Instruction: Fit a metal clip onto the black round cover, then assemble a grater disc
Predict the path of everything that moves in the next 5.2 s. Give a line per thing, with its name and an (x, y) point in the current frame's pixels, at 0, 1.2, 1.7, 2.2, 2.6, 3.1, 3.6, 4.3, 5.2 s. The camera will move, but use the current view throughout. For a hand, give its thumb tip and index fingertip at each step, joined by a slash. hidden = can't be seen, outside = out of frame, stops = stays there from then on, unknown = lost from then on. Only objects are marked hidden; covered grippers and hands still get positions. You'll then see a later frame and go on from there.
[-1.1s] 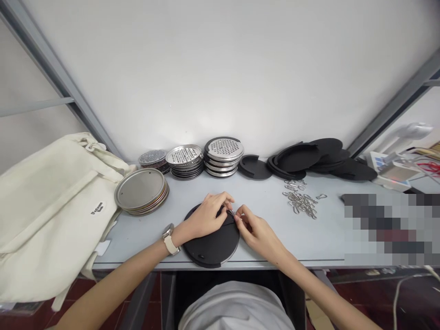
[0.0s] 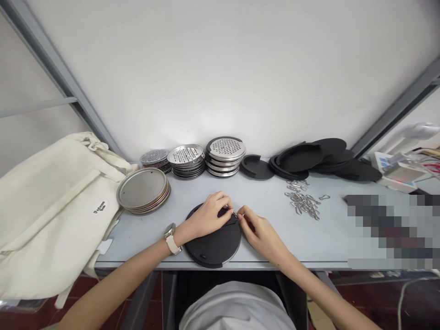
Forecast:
left hand: (232, 210)/(231, 214) (234, 210)/(233, 209) (235, 211)/(235, 213) (238, 221)/(241, 215) (238, 225)/(239, 213) (238, 225)/(241, 214) (236, 225)/(238, 213) stops

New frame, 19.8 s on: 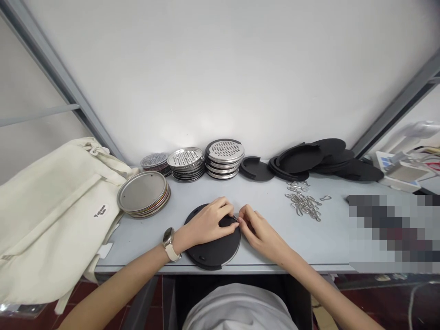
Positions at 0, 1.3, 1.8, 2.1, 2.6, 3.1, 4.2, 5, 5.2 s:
left hand: (236, 223)/(233, 221) (223, 213)/(232, 217) (224, 211)/(230, 215) (232, 216)/(229, 217) (231, 213)/(234, 216) (239, 223)/(236, 214) stops

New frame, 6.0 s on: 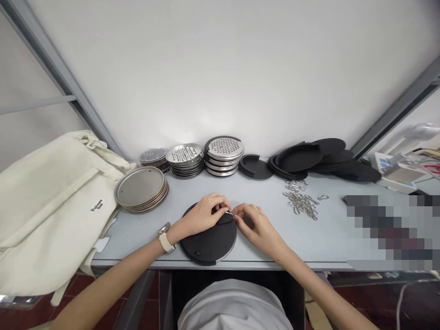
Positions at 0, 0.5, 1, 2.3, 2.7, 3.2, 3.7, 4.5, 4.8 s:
left hand: (227, 208)/(231, 213) (227, 208)/(229, 213) (227, 208)/(228, 211) (230, 218)/(229, 219) (234, 226)/(231, 212) stops
right hand: (237, 217)/(233, 216) (239, 215)/(230, 215) (238, 216)/(233, 218) (235, 215)/(236, 221) (236, 214)/(236, 222) (234, 214)/(235, 222) (234, 215)/(234, 220) (237, 216)/(239, 225) (236, 217)/(239, 226)

